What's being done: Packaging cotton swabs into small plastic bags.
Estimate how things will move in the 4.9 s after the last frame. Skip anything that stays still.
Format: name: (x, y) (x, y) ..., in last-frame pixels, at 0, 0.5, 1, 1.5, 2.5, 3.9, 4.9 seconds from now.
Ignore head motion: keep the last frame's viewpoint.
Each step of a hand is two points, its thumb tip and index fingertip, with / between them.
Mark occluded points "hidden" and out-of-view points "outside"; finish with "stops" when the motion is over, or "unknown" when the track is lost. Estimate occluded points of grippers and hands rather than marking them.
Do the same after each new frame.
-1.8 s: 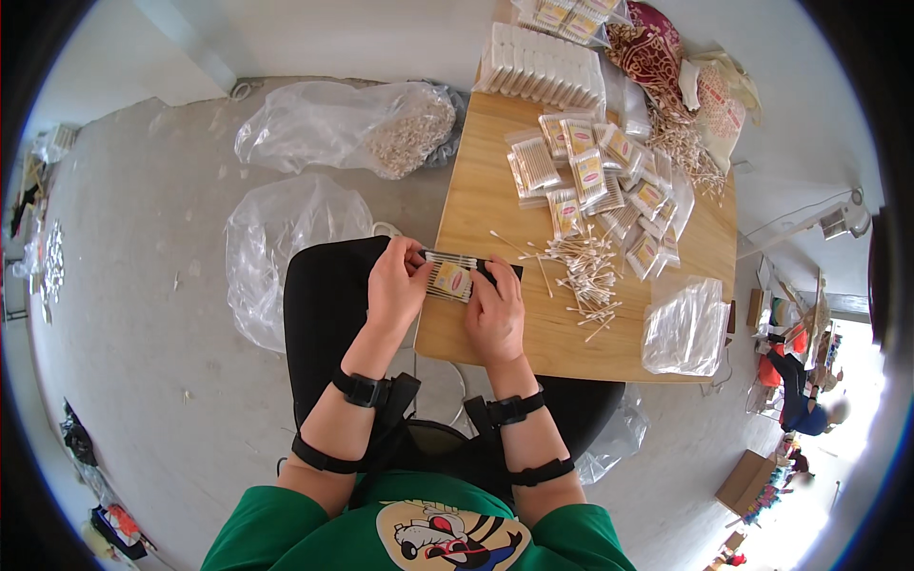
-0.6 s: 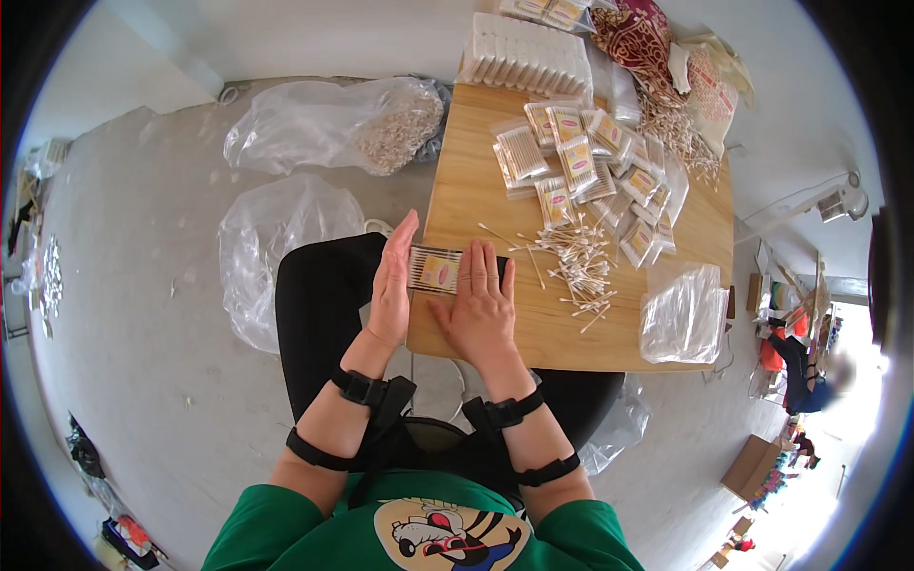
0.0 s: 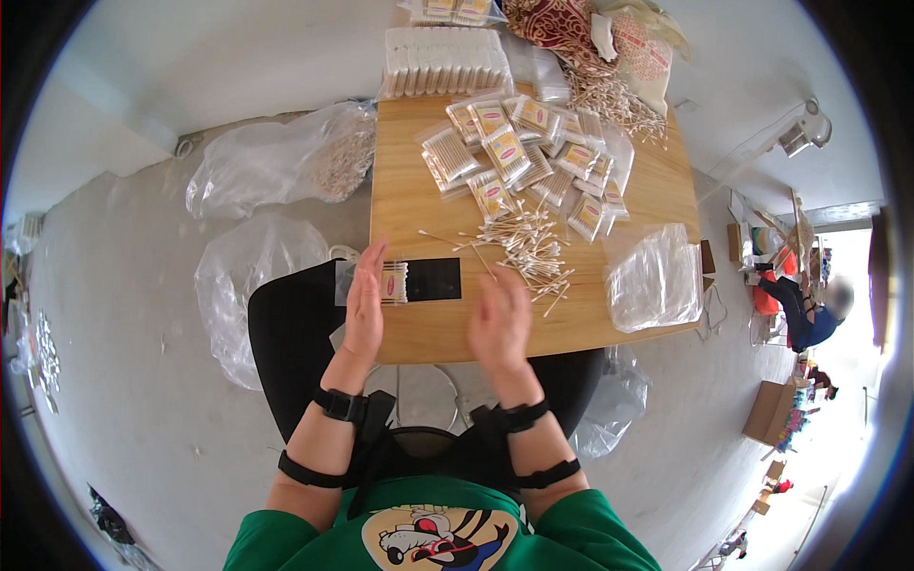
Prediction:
small clear swab bag with yellow label: (380, 283) (398, 306) stops
bunch of wooden cotton swabs: hidden (523, 294) (477, 290) (475, 285) (464, 308) stops
left hand: (361, 273)/(378, 238) (465, 316)/(469, 287) (456, 305)/(461, 288) (470, 301)/(467, 291) (450, 308)/(450, 305) (446, 309)/(454, 303) (436, 291)/(432, 292)
right hand: (480, 302)/(483, 271) (541, 307)/(544, 284) (502, 291)/(503, 284) (527, 291)/(530, 287) (529, 287)/(531, 283) (499, 326)/(500, 321) (492, 278)/(498, 275)

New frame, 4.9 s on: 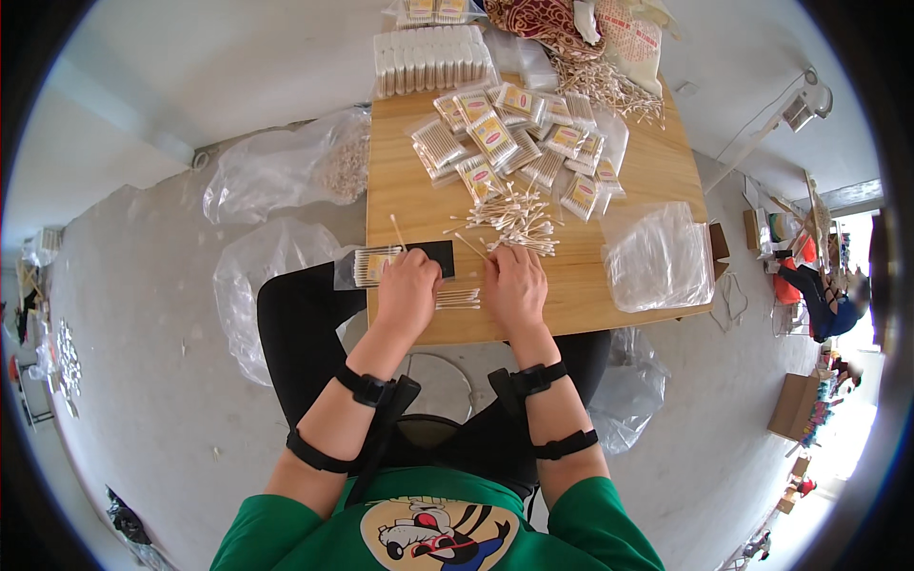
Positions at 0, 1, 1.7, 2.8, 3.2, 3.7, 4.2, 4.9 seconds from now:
left hand: (433, 277)/(429, 278) (411, 239)/(410, 241) (448, 287)/(446, 278) (447, 285)/(444, 279) (436, 281)/(432, 259) (443, 286)/(442, 260) (429, 278)/(426, 247) (417, 268)/(423, 239)
right hand: (488, 262)/(494, 259) (504, 274)/(510, 274) (520, 282)/(529, 278) (515, 270)/(519, 268) (475, 266)/(477, 264) (494, 261)/(493, 256) (482, 270)/(479, 264) (490, 263)/(475, 245)

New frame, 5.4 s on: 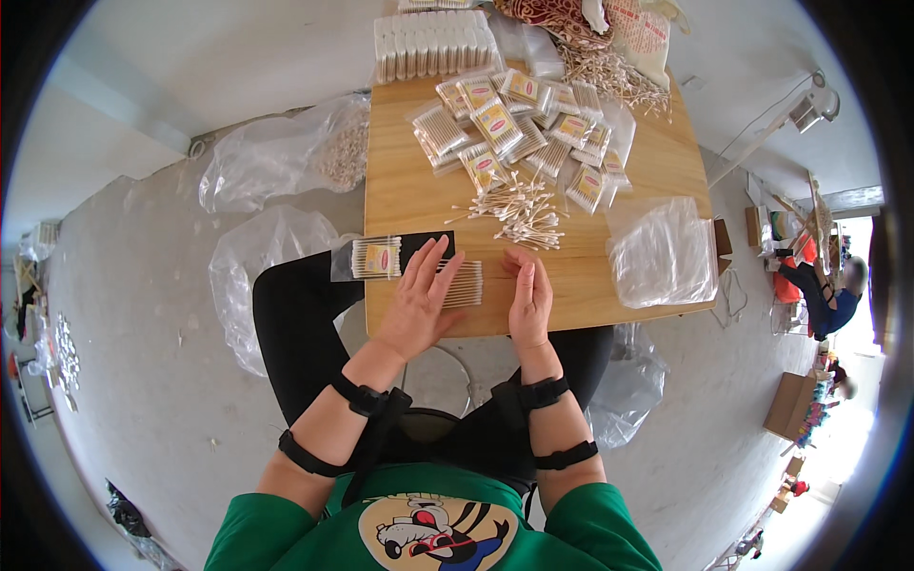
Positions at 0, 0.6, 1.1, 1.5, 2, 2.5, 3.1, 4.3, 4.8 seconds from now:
right hand: (530, 263)/(511, 251) (496, 290)/(489, 295) (496, 288)/(487, 293) (497, 284)/(488, 286) (497, 280)/(489, 280) (495, 276)/(489, 273) (495, 271)/(489, 266) (505, 273)/(499, 265) (500, 302)/(487, 296)

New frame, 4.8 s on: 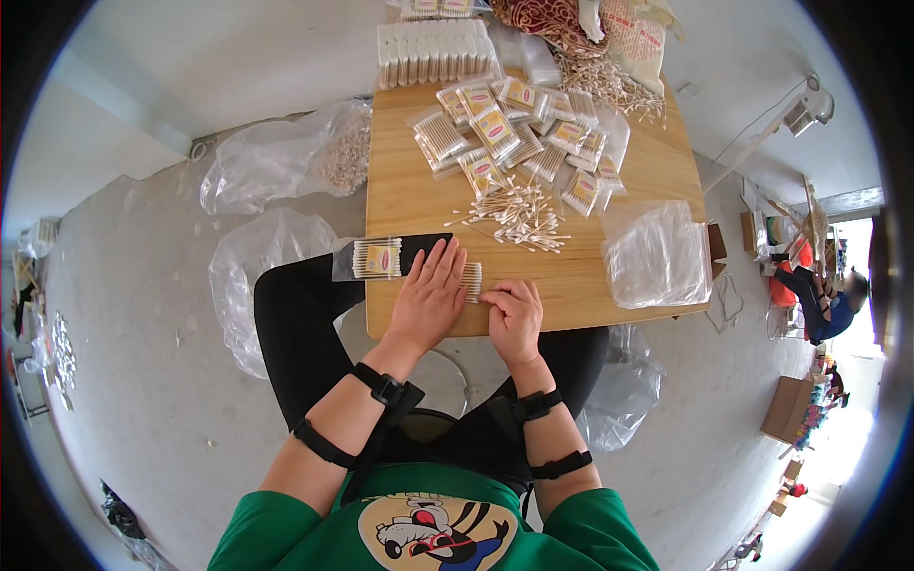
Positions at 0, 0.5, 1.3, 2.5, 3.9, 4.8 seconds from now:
small clear swab bag with yellow label: (373, 258) (373, 258) (373, 258) (373, 258) (391, 269) (392, 268)
bunch of wooden cotton swabs: (467, 283) (468, 282) (468, 283) (466, 278) (418, 261) (416, 259)
right hand: (498, 302)/(485, 296) (500, 301)/(487, 288) (499, 298)/(487, 280) (470, 299)/(476, 261) (431, 277)/(430, 235) (431, 268)/(422, 227)

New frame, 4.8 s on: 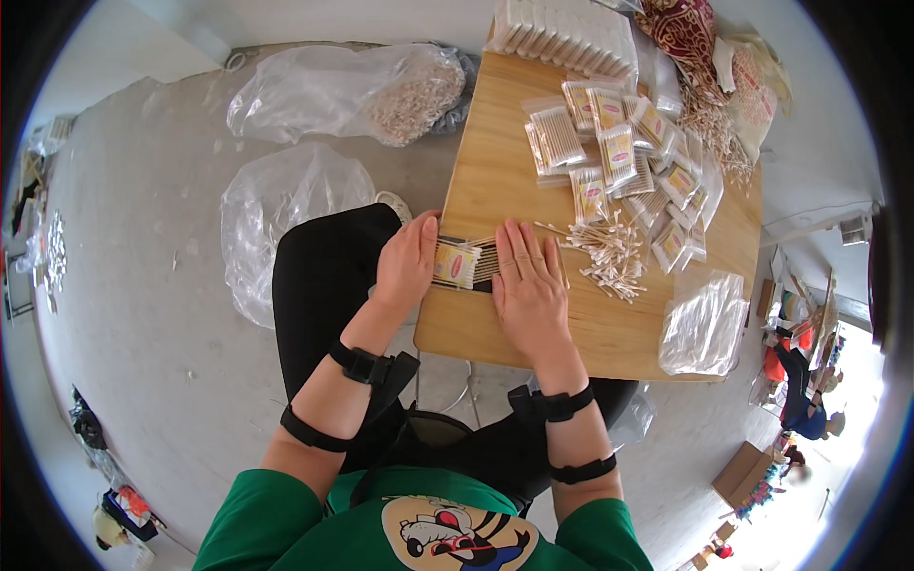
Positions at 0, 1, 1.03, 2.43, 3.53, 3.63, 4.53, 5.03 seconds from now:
bunch of wooden cotton swabs: (484, 263) (482, 268) (481, 267) (449, 265) (442, 258) stops
left hand: (431, 216)/(438, 214) (421, 211)/(422, 211) (422, 211)/(423, 213) (419, 218)/(430, 219) (412, 218)/(403, 204) (438, 234)/(437, 212) (523, 302)/(535, 277) (529, 304)/(531, 284)
right hand: (497, 277)/(502, 230) (515, 272)/(529, 235) (514, 270)/(527, 233) (477, 265)/(487, 223) (539, 286)/(553, 262) (599, 295)/(612, 282) (561, 295)/(564, 295) (566, 289)/(570, 285)

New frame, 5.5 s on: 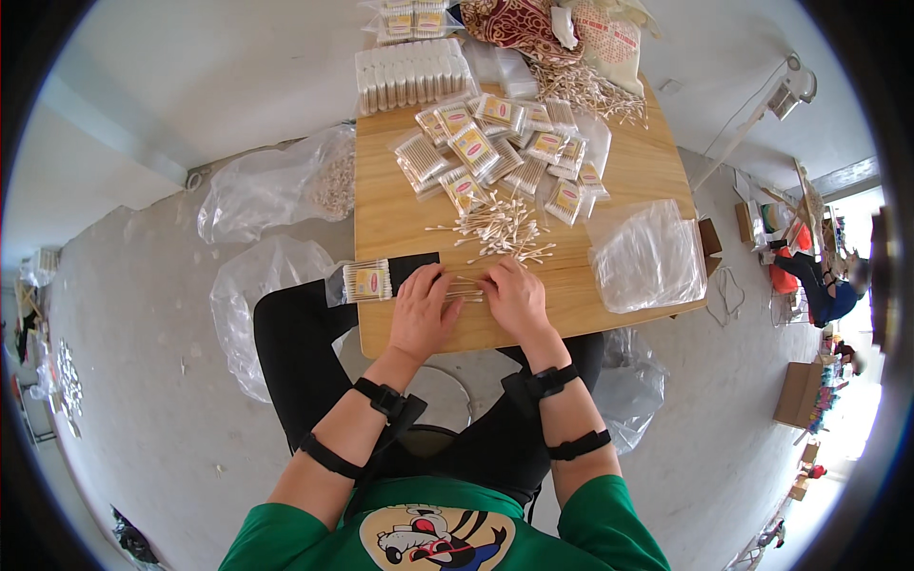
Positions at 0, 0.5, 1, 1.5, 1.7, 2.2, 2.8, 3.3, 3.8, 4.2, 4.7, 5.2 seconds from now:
left hand: (458, 301)/(451, 283) (458, 298)/(458, 277) (458, 300)/(454, 294) (454, 295)/(454, 272) (462, 296)/(460, 267) (452, 301)/(456, 289) (454, 327)/(450, 283) (460, 314)/(459, 279) (460, 312)/(456, 292) (447, 304)/(448, 280) (439, 298)/(440, 271) (447, 303)/(449, 281)
right hand: (484, 281)/(488, 279) (478, 274)/(479, 271) (503, 285)/(516, 282) (499, 288)/(501, 285) (488, 279)/(487, 277) (522, 269)/(526, 264) (517, 274)/(521, 273) (506, 277)/(504, 269) (543, 261)/(544, 254) (518, 274)/(516, 267) (472, 275)/(466, 269) (524, 269)/(534, 271)

